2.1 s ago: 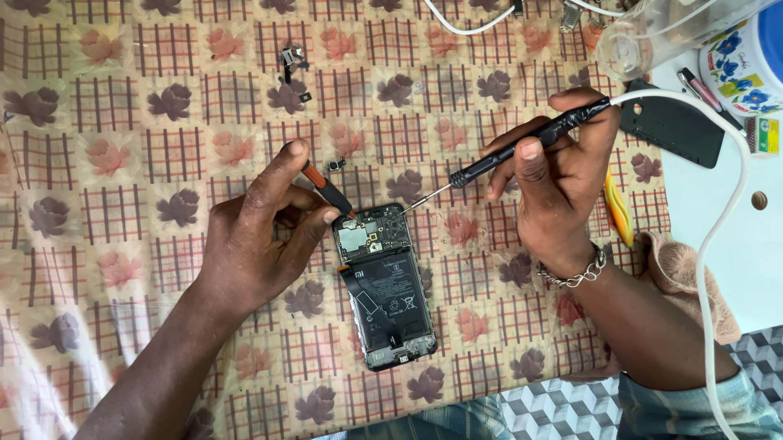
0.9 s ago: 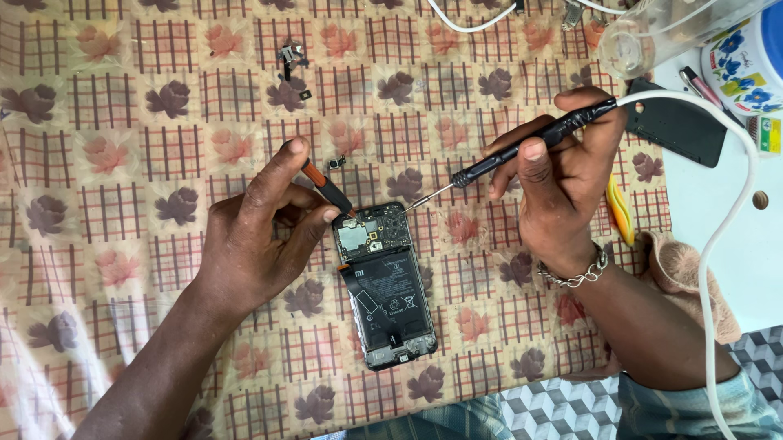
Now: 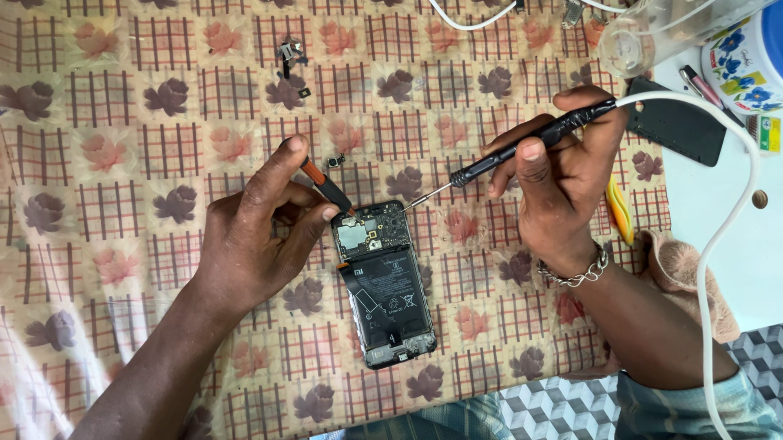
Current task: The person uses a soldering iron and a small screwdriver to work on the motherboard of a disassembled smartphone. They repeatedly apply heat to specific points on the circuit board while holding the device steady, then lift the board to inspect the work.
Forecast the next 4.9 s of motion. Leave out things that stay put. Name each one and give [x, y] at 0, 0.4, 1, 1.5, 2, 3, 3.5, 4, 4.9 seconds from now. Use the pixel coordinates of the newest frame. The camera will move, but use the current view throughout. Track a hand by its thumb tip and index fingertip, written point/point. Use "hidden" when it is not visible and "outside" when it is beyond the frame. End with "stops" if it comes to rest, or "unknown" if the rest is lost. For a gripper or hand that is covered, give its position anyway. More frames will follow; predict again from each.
black soldering iron with white cord: [520, 148] [520, 149] [519, 146] [520, 148] [515, 146] [515, 159] [514, 182] [511, 187] [519, 177]
right hand: [532, 145]/[558, 115] [532, 146]/[560, 113] [532, 140]/[557, 110] [532, 141]/[557, 111] [525, 141]/[553, 111] [520, 171]/[552, 122] [523, 194]/[554, 145] [516, 204]/[551, 143] [506, 181]/[545, 137]

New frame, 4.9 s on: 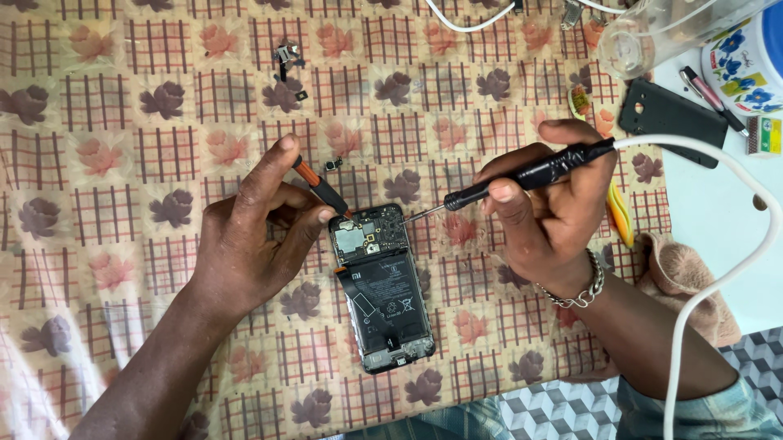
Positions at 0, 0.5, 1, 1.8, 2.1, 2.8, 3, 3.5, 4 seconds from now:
black soldering iron with white cord: [519, 180] [522, 177] [520, 180] [514, 177] [510, 181] [514, 171] [512, 169] [509, 173] [504, 171]
right hand: [505, 183]/[545, 139] [513, 182]/[552, 140] [513, 185]/[547, 143] [505, 180]/[535, 141] [503, 182]/[532, 143] [508, 171]/[537, 135] [506, 171]/[535, 135] [502, 173]/[530, 136] [498, 170]/[526, 130]

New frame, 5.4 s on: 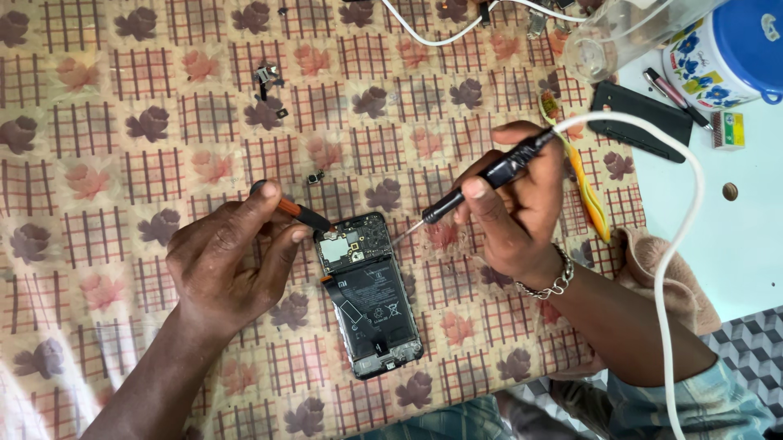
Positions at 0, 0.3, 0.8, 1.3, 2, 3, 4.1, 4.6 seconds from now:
black soldering iron with white cord: [481, 181] [490, 173] [485, 177] [495, 170] [486, 176] [483, 200] stops
left hand: [302, 228]/[271, 185] [305, 226]/[271, 184] [302, 227]/[272, 183] [302, 226]/[272, 180] [303, 224]/[270, 175] [300, 221]/[270, 169] stops
right hand: [476, 181]/[501, 142] [487, 171]/[516, 135] [479, 178]/[507, 140] [491, 170]/[517, 134] [480, 176]/[509, 139] [468, 198]/[509, 168] [476, 193]/[510, 163] [476, 192]/[507, 164]

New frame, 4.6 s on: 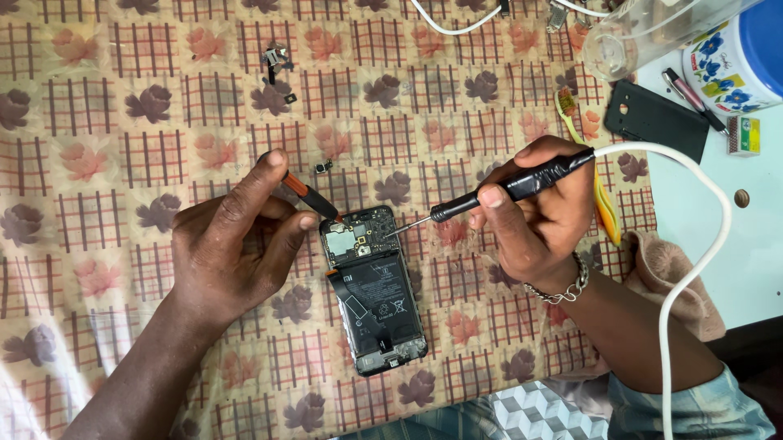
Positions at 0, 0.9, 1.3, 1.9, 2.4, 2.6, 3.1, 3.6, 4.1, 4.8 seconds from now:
black soldering iron with white cord: [499, 193] [504, 194] [507, 187] [503, 186] [504, 186] [504, 186] [502, 183] [494, 150] [492, 146] [495, 153]
right hand: [493, 189]/[527, 161] [499, 189]/[529, 159] [502, 182]/[533, 158] [499, 182]/[532, 158] [501, 181]/[533, 164] [503, 181]/[536, 165] [499, 180]/[531, 166] [498, 138]/[519, 126] [500, 135]/[520, 118] [500, 142]/[523, 131]

